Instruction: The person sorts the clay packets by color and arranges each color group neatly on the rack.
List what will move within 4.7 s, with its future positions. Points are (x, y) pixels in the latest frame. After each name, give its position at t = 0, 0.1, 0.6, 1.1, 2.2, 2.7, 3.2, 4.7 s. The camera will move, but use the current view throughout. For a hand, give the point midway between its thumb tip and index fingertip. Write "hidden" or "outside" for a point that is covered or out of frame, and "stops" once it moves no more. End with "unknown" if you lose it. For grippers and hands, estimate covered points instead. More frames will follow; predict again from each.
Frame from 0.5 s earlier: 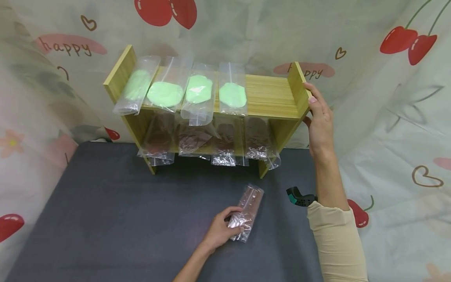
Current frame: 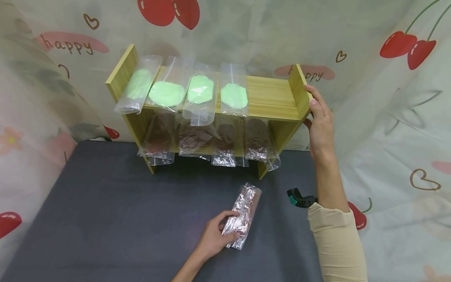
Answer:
brown clay packet in clear plastic: (243, 215) (242, 216) (241, 214) (239, 210) (231, 176) (231, 165) (237, 158) (239, 144)
left hand: (240, 221) (239, 223) (239, 223) (230, 214) (224, 184) (226, 170) (232, 161) (239, 147)

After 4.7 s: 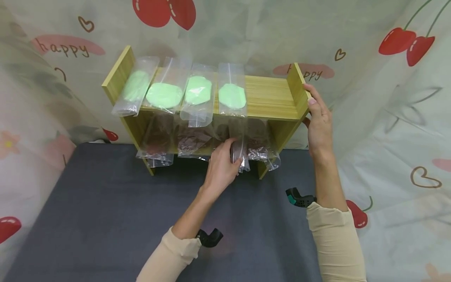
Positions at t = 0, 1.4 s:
left hand: (238, 148) (229, 155)

